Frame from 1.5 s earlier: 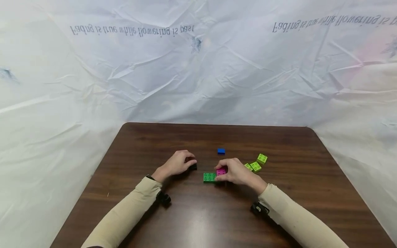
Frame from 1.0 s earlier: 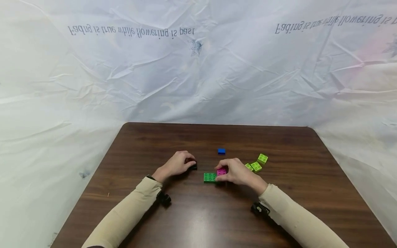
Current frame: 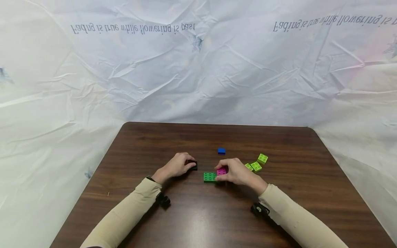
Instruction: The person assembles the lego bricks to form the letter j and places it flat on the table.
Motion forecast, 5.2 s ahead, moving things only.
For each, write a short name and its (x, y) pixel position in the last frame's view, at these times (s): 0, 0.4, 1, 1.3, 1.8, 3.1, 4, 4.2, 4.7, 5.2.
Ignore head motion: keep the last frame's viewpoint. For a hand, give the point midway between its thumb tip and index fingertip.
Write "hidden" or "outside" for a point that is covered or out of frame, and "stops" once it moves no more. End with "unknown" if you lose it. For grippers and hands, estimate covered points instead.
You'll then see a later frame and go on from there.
left hand: (196, 164) (196, 165) (193, 164) (194, 162) (197, 163) (200, 165) (201, 166) (202, 167) stops

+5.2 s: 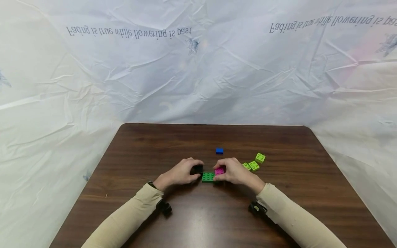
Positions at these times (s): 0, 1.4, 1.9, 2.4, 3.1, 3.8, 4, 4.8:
black lego brick: (197, 170) (200, 173) (200, 173) (201, 174) stops
left hand: (203, 171) (206, 174) (207, 175) (207, 176) stops

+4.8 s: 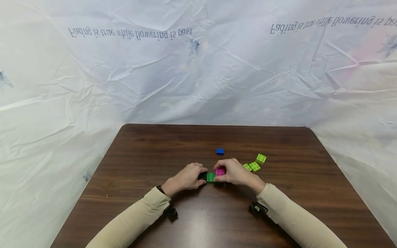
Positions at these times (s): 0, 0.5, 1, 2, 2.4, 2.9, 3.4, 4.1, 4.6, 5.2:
right hand: (215, 177) (215, 176) (216, 167) (234, 154) (240, 152) (248, 151) (256, 153) (259, 155) stops

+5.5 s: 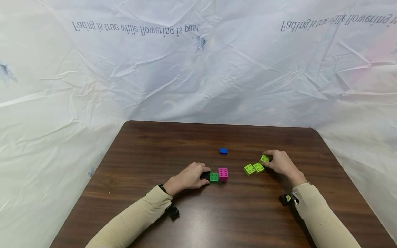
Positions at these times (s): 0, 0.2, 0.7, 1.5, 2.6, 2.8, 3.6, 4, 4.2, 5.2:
lime green lego brick: (265, 159) (265, 160) (265, 160) (264, 154) (251, 151) (248, 151) (235, 156) (231, 161) (228, 164) (226, 170)
right hand: (265, 160) (265, 160) (265, 160) (263, 155) (250, 151) (246, 152) (233, 158) (229, 163) (227, 165) (224, 173)

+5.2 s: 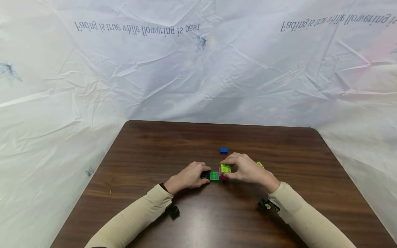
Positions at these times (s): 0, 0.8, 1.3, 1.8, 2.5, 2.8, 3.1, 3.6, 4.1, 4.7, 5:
right hand: (224, 171) (223, 172) (223, 172) (223, 172) (223, 172) (223, 172) (223, 172) (223, 172) (222, 171) (227, 165) (230, 162)

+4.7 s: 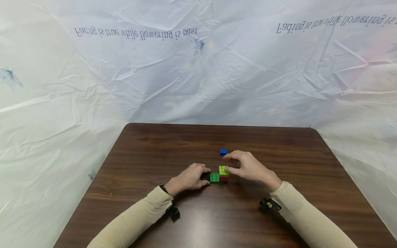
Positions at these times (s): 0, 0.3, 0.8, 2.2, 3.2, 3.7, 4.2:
right hand: (226, 166) (229, 163) (235, 159) (249, 160) (255, 164) (256, 167) (256, 169)

